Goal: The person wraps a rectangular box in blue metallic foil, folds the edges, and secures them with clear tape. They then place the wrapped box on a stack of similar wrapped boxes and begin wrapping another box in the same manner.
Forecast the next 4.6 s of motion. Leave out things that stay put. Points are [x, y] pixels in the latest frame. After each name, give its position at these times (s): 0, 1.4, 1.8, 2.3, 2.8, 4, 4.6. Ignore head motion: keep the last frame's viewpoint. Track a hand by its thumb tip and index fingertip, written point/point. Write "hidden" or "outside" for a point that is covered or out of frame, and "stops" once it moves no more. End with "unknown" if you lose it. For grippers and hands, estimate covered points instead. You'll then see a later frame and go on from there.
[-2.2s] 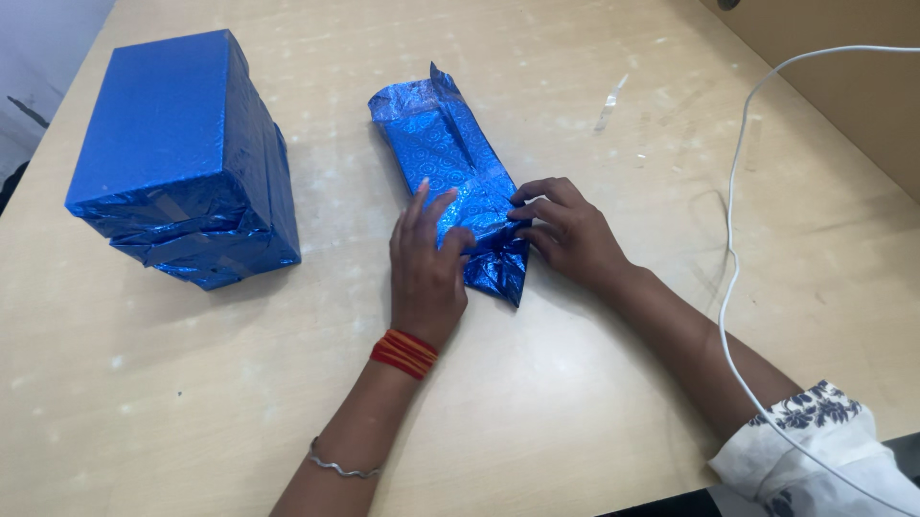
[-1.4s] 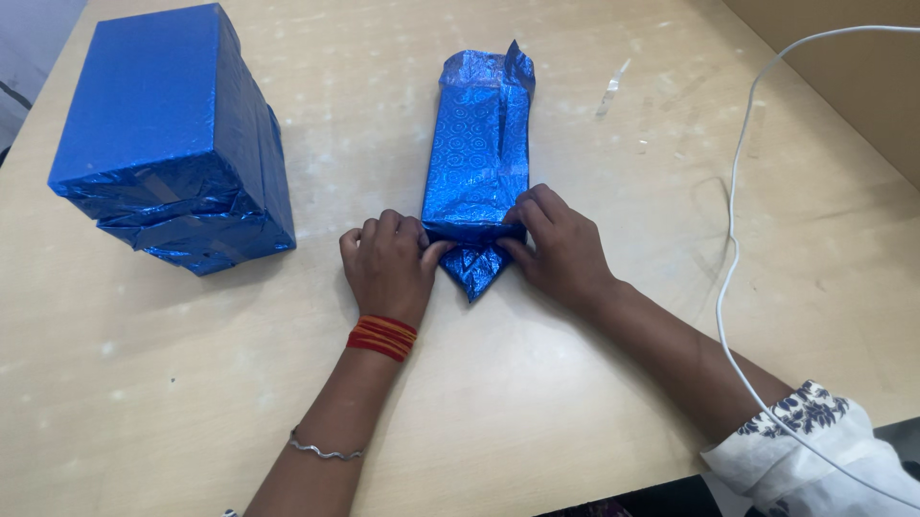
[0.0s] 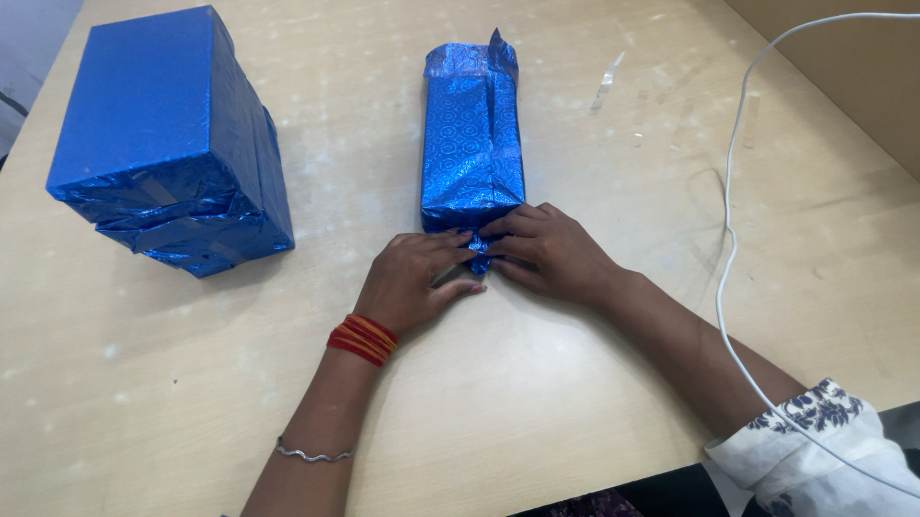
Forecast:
left hand: [481, 290]/[472, 253] [477, 250]/[462, 232] [474, 252]/[462, 236] [462, 243]/[457, 229] [461, 247]/[456, 245] [465, 226]/[456, 226] [461, 219]/[450, 211]
right hand: [499, 271]/[492, 254] [496, 263]/[496, 229] [494, 263]/[498, 241] [490, 264]/[481, 247] [487, 264]/[489, 240] [488, 240]/[487, 215] [486, 217]/[481, 213]

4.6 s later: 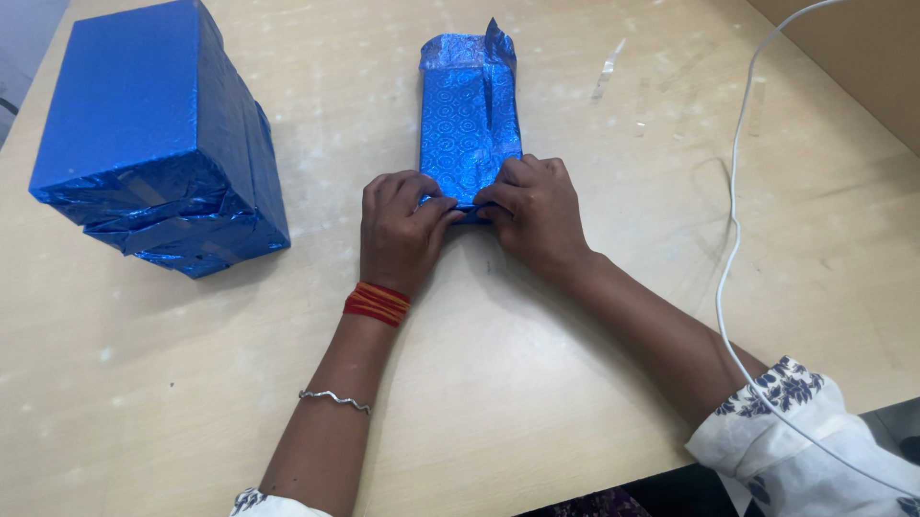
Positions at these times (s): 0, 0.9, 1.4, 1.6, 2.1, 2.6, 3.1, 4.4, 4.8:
small box partly wrapped in blue foil: [471, 126] [453, 127] [453, 129] [451, 130] [452, 128] [451, 128] [454, 128] [462, 125] [464, 125]
left hand: [459, 213]/[448, 205] [472, 225]/[455, 206] [474, 243]/[456, 207] [476, 242]/[469, 213] [476, 224]/[459, 234] [473, 221]/[459, 234] [472, 223]/[463, 192] [475, 212]/[451, 198] [475, 216]/[455, 205]
right hand: [485, 210]/[479, 206] [503, 224]/[503, 202] [503, 222]/[510, 215] [499, 228]/[508, 216] [496, 222]/[507, 212] [497, 224]/[516, 215] [501, 220]/[514, 213] [682, 136]/[698, 110] [700, 147]/[710, 128]

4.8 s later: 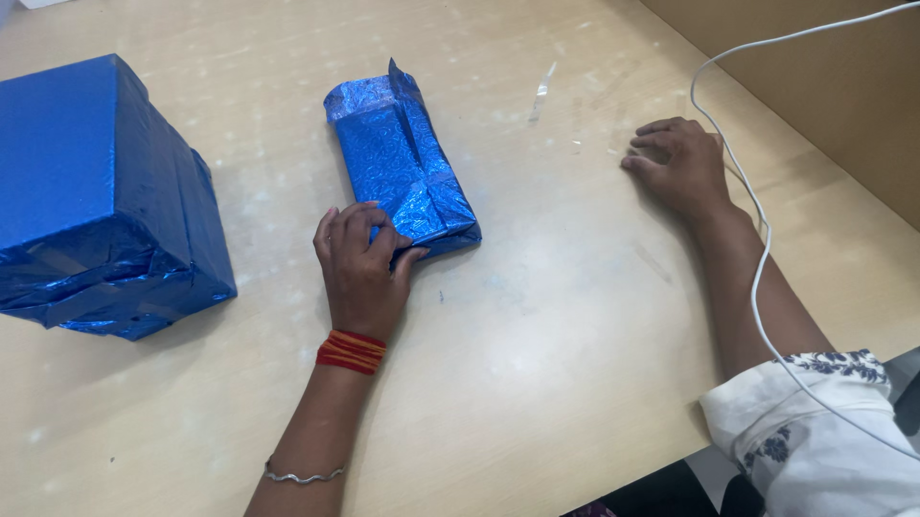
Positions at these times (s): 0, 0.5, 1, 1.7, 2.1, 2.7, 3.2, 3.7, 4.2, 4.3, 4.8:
small box partly wrapped in blue foil: [402, 167] [401, 165] [400, 161] [397, 158] [396, 164] [386, 170] stops
strip of clear tape: [579, 128] [577, 128] [574, 124] [591, 81] [538, 59] [417, 201] [424, 215] [423, 207] stops
right hand: [631, 166]/[637, 148] [582, 157]/[586, 153] [579, 153]/[579, 147] [598, 85]/[603, 84] [550, 61]/[548, 65] [433, 227]/[431, 212] [440, 257]/[440, 248] [436, 257]/[442, 260] [451, 263]/[446, 247] [449, 218]/[451, 196] [441, 193]/[424, 184]

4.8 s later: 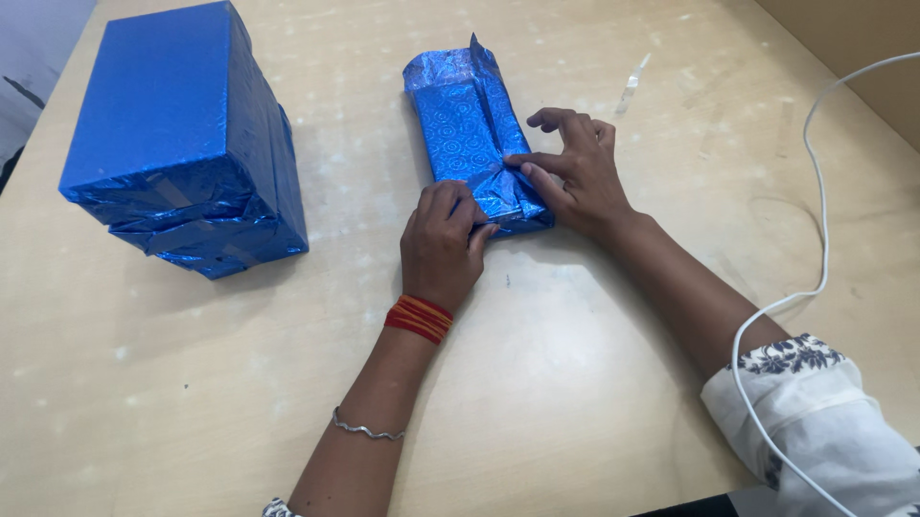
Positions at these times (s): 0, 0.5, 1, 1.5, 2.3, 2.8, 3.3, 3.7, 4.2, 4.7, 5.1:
strip of clear tape: [509, 182] [510, 182] [505, 173] [507, 176] [514, 163] stops
left hand: [496, 231]/[476, 215] [495, 228]/[480, 219] [494, 228]/[485, 188] [494, 226]/[487, 189] [528, 245]/[499, 103] [529, 247]/[497, 104] [529, 246]/[512, 115] [528, 247]/[506, 115] [529, 248]/[483, 108] [530, 247]/[500, 110] [530, 248]/[504, 113]
right hand: [526, 172]/[509, 161] [542, 156]/[536, 135] [515, 156]/[507, 149] [527, 155]/[514, 151] [531, 155]/[516, 142] [534, 154]/[513, 142] [535, 151]/[518, 142] [525, 147]/[521, 137] [518, 151]/[522, 143] [533, 139]/[518, 142] [531, 143]/[513, 137]

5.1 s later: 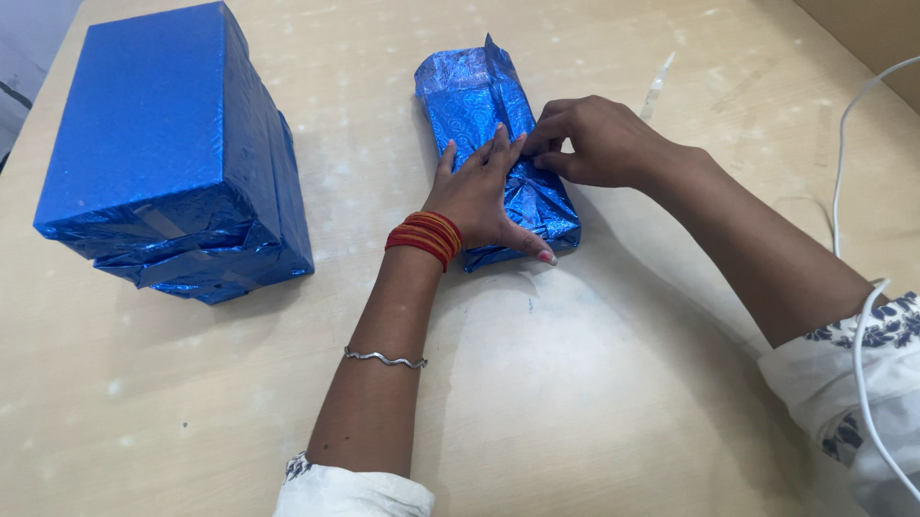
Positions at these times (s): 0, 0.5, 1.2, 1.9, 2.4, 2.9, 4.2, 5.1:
strip of clear tape: [528, 181] [527, 181] [526, 181] [527, 179] [528, 178] [541, 183] [530, 270] [530, 258]
left hand: [546, 272]/[517, 129] [545, 271]/[492, 121] [545, 269]/[514, 130] [547, 266]/[492, 121] [544, 262]/[533, 147] [536, 262]/[523, 139] [494, 252]/[509, 230] [492, 245]/[507, 227]
right hand: [545, 161]/[527, 155] [538, 165]/[539, 155] [553, 164]/[542, 168] [540, 165]/[531, 148] [546, 182]/[546, 164] [564, 195]/[565, 183] [555, 327]/[557, 319] [535, 238]/[548, 218]

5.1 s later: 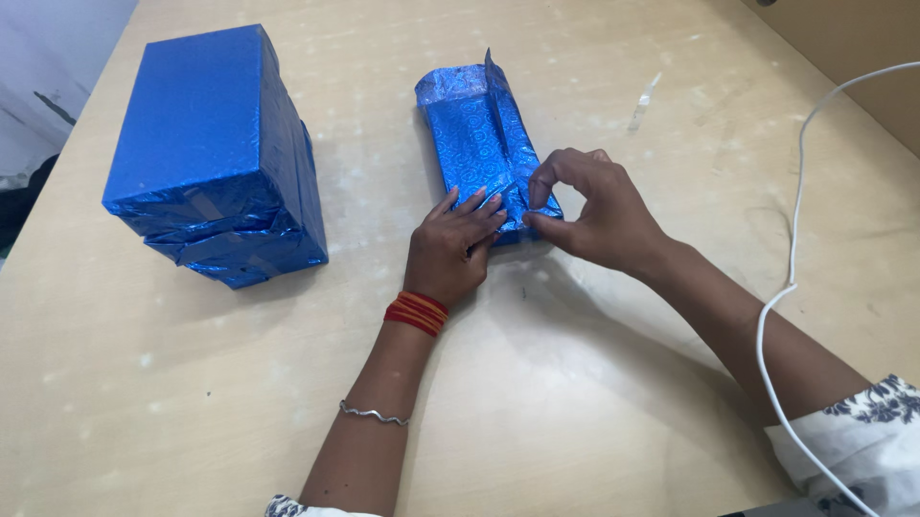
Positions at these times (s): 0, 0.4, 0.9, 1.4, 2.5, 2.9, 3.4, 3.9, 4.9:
strip of clear tape: [526, 240] [525, 248] [524, 263] [522, 239] [542, 220] [537, 261] [521, 253] [518, 241] [515, 227]
left hand: [493, 233]/[507, 216] [489, 234]/[507, 216] [493, 234]/[509, 216] [498, 235]/[510, 216] [501, 249]/[508, 216] [491, 236]/[510, 220] [493, 235]/[511, 221] [508, 243]/[508, 216] [513, 237]/[500, 197]
right hand: [531, 222]/[542, 203] [535, 231]/[542, 217] [533, 239]/[540, 228] [532, 218]/[539, 210] [546, 209]/[565, 195] [538, 242]/[547, 217] [525, 243]/[525, 204] [525, 229]/[528, 194] [511, 175]/[515, 160]

